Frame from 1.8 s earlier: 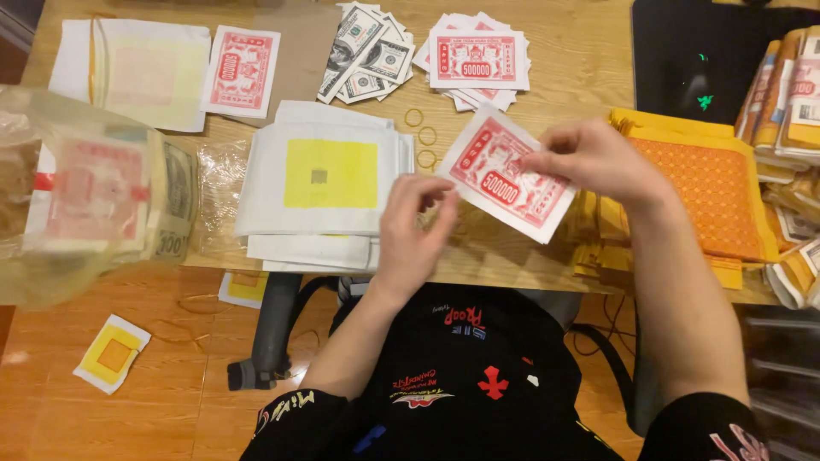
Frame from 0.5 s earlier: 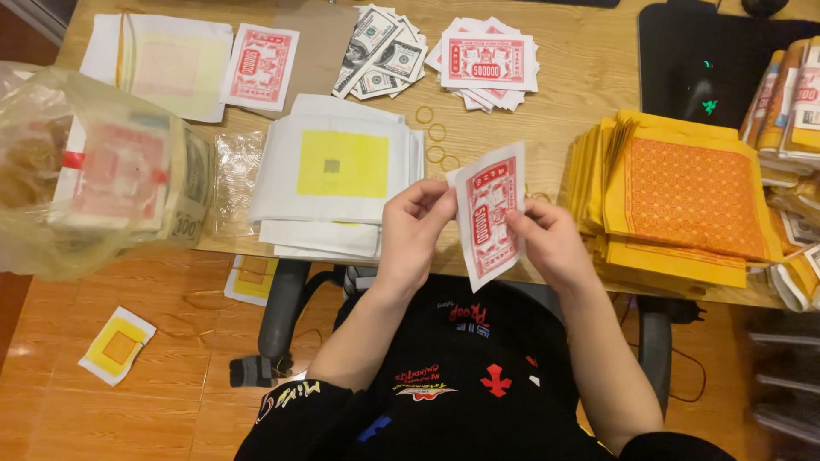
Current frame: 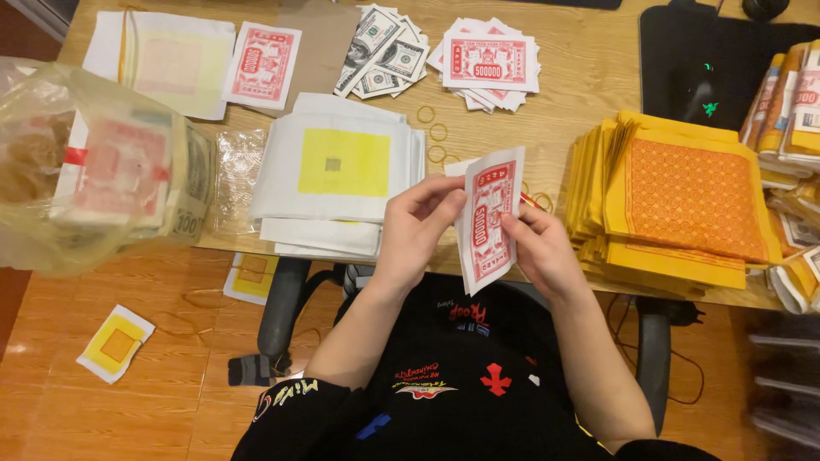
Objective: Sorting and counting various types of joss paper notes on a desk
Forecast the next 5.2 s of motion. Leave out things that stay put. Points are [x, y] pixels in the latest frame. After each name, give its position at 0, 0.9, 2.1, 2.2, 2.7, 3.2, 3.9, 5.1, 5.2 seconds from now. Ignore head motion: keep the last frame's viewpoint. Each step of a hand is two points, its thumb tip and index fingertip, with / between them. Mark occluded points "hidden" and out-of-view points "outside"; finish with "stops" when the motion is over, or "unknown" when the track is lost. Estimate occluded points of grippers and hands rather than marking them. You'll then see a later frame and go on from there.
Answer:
red 500000 joss notes: [491, 219] [506, 219] [552, 204] [562, 195] [575, 152] [557, 161] [494, 228] [483, 126] [512, 83]
red 500000 joss notes: [261, 65] [261, 65] [260, 24] [248, 4] [510, 166] [477, 125] [525, 151] [484, 126] [514, 83]
left hand: [468, 191]/[471, 176] [482, 209]/[472, 191] [254, 46]/[240, 60] [254, 11]/[237, 42] [474, 158]/[475, 158] [446, 150]/[446, 138] [516, 171]/[522, 168] [457, 131]/[454, 111] [431, 130]/[412, 88]
right hand: [501, 218]/[490, 214] [518, 221]/[516, 227] [564, 215]/[563, 208] [565, 209]/[566, 189] [540, 188]/[540, 167] [565, 185]/[564, 164] [511, 217]/[529, 217] [507, 138]/[509, 130] [540, 97]/[542, 91]

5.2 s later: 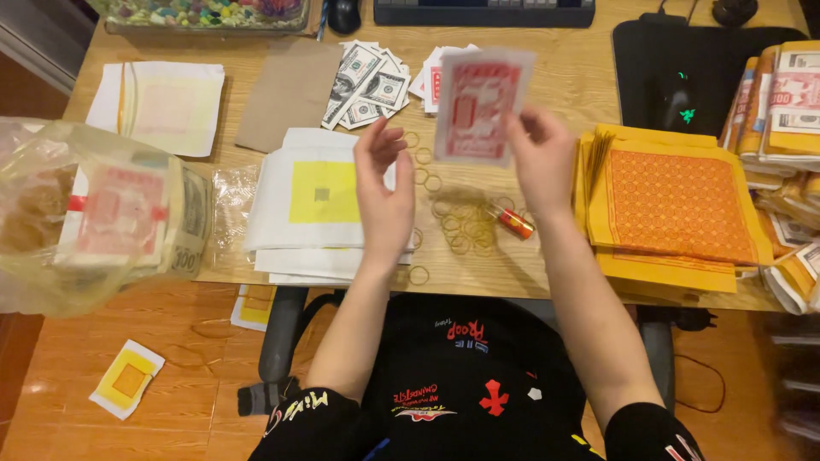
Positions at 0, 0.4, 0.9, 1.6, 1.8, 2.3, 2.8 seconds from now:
red 500000 joss notes: [482, 106] [471, 79] [460, 83] stops
red 500000 joss notes: [482, 106] [470, 79] hidden hidden hidden hidden hidden
brown cardboard sheet: [288, 92] [288, 92] [288, 92] [290, 75] [278, 70] [281, 90] [245, 94]
left hand: [404, 157]/[382, 120] [315, 170]/[325, 156] [370, 193]/[373, 187] [318, 118]/[297, 95] [295, 97]/[291, 99] [286, 107]/[235, 94] [196, 77]/[194, 73]
right hand: [510, 118]/[511, 112] [492, 80]/[494, 73] [481, 138]/[471, 132] [504, 194]/[493, 191] stops

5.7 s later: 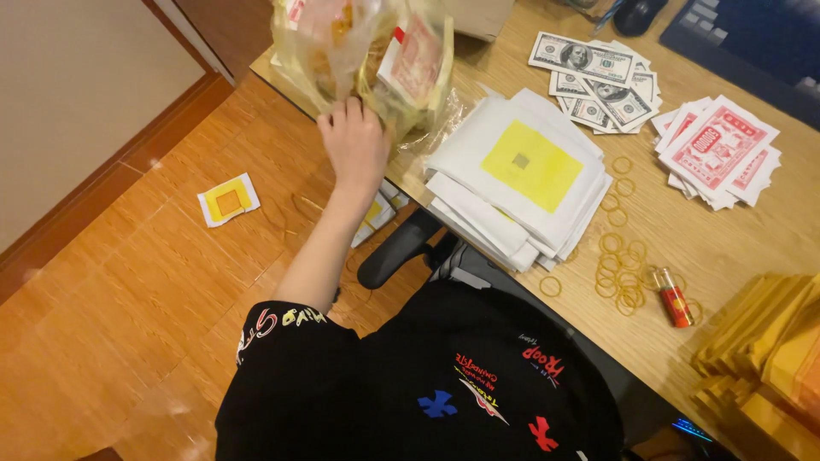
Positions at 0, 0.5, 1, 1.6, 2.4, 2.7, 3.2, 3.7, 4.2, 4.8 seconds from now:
yellow plastic bag of joss paper: [365, 64] [364, 64] [351, 43] [351, 33] [350, 28] [352, 29] [371, 33] stops
bunch of blue joss notes: hidden hidden hidden hidden [331, 86] [336, 81] [337, 75] [673, 342] [686, 411] [638, 413]
clear plastic note sleeve: hidden hidden hidden hidden hidden hidden hidden [673, 342] [686, 411] [638, 413]
left hand: [378, 125]/[368, 114] [359, 117]/[343, 116] [341, 105]/[341, 107] [345, 97]/[343, 92] [327, 100]/[329, 86] [336, 86]/[332, 62] [341, 54]/[326, 75] [646, 321]/[664, 310] [660, 401]/[688, 397] [673, 408]/[738, 399]

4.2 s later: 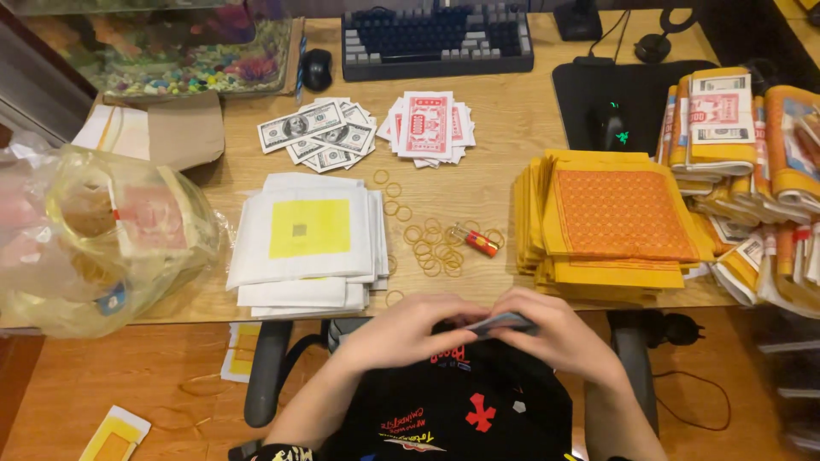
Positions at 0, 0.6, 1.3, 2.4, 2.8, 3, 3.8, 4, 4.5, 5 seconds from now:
bunch of blue joss notes: [500, 324] [482, 351] [490, 336] [470, 314] [470, 334] [472, 334] [484, 330] [488, 337] [480, 318] [481, 322]
clear plastic note sleeve: [500, 324] [482, 351] [490, 336] [470, 314] [470, 334] [472, 334] [484, 330] [488, 337] [480, 318] [481, 322]
left hand: [471, 336]/[486, 317] [487, 331]/[504, 295] [480, 310]/[477, 291] [456, 293]/[458, 282] [422, 256]/[418, 253] [423, 256]/[423, 251] [481, 336]/[486, 320] [476, 315]/[482, 292] [451, 286]/[451, 270] [446, 290]/[443, 286]
right hand: [496, 333]/[490, 318] [496, 308]/[495, 304] [495, 290]/[494, 295] [465, 317]/[471, 311] [464, 336]/[491, 345] [466, 333]/[492, 340] [485, 327]/[492, 332] [481, 326]/[490, 335] [475, 318]/[477, 314] [475, 320]/[474, 317]

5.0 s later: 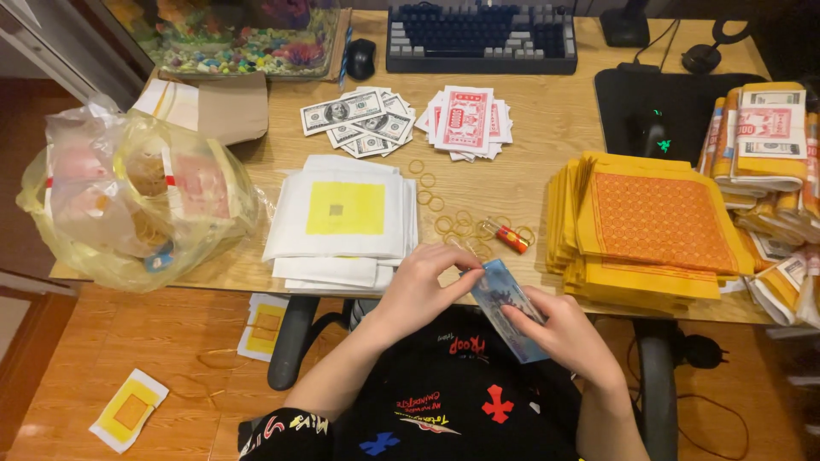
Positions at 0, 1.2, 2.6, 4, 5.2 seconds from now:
bunch of blue joss notes: [512, 311] [513, 309] [511, 300] [408, 229] [491, 263]
clear plastic note sleeve: [512, 311] [515, 312] [536, 331] [493, 336] [493, 353]
left hand: [482, 275]/[478, 271] [477, 277]/[475, 271] [465, 266]/[478, 271] [386, 198]/[399, 171] [499, 259]/[525, 243]
right hand: [505, 310]/[503, 307] [507, 307]/[503, 299] [524, 320]/[521, 302] [497, 330]/[480, 323] [507, 283]/[511, 266]

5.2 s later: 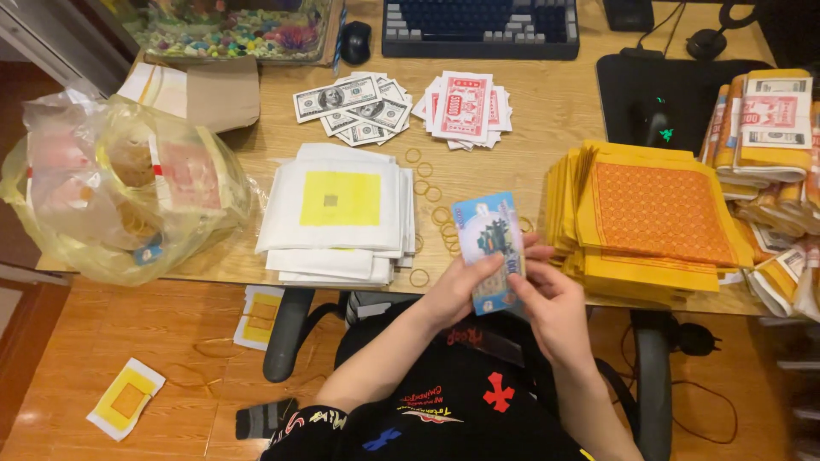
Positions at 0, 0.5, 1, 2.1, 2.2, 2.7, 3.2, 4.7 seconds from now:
bunch of blue joss notes: [491, 254] [496, 259] [501, 262] [501, 263] [501, 266] [526, 264] [533, 268] [538, 277]
left hand: [499, 250]/[525, 234] [519, 256]/[517, 245] [514, 255]/[514, 255] [516, 254]/[506, 237] [514, 258]/[504, 239] [517, 249]/[514, 235] [528, 264]/[523, 246] [542, 289]/[532, 262]
right hand: [506, 274]/[510, 257] [512, 282]/[534, 243] [565, 256]/[569, 266] [545, 268]/[558, 258] [527, 275]/[545, 259] [550, 260]/[563, 240] [545, 268]/[562, 246] [588, 281]/[585, 240]

